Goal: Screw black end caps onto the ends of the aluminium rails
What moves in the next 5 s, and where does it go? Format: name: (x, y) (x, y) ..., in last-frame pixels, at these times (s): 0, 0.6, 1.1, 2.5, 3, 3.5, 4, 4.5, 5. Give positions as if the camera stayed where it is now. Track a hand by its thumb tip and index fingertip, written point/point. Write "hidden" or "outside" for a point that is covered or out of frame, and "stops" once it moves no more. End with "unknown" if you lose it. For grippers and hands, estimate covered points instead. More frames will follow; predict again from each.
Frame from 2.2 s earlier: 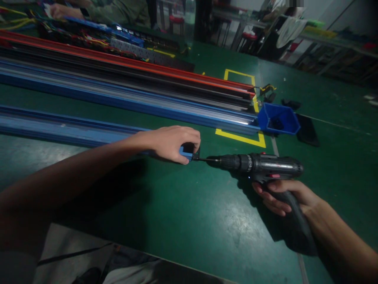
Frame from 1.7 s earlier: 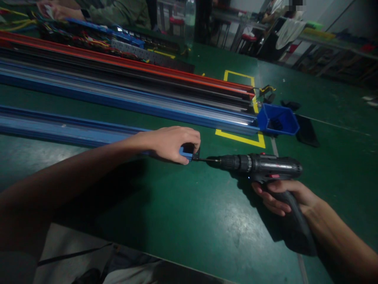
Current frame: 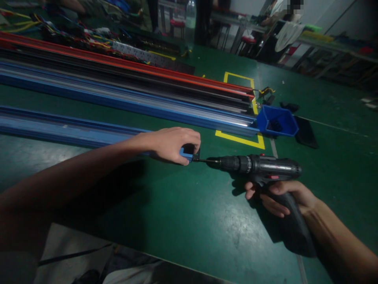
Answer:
right hand: (271, 191)/(252, 189) (269, 189)/(261, 195) (268, 189)/(262, 195) (268, 190)/(257, 192) stops

